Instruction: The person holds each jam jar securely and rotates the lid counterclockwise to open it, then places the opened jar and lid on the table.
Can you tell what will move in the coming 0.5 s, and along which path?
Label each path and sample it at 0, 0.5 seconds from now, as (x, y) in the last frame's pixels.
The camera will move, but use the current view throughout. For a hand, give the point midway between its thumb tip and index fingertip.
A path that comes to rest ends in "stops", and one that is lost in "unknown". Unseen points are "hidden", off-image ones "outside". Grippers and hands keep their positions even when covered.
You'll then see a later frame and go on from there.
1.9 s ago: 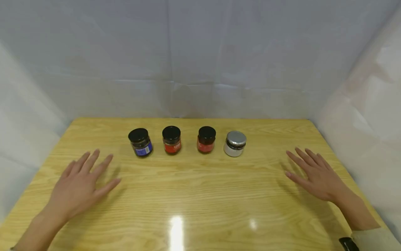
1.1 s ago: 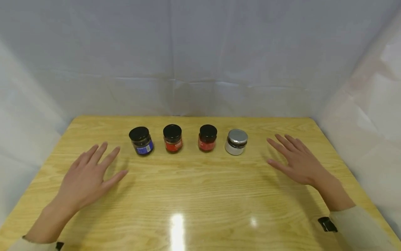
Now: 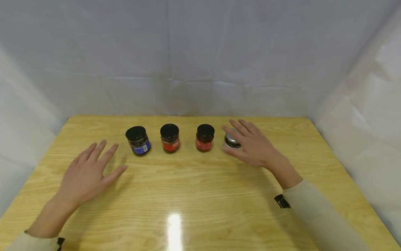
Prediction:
right hand: (217, 137) (196, 135)

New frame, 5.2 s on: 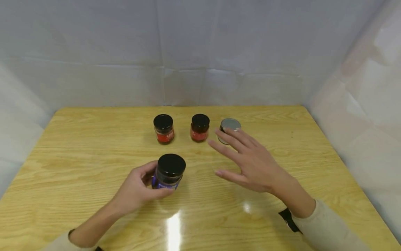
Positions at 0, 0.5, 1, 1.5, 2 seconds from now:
glass jam jar with blue label: (167, 178) (169, 181) (174, 180) (180, 187) (184, 191)
black jar lid with white inside: (171, 165) (182, 172) (190, 171) (197, 182) (202, 188)
left hand: (168, 174) (173, 179) (177, 178) (183, 186) (188, 189)
right hand: (208, 155) (209, 163) (204, 171) (196, 180) (195, 186)

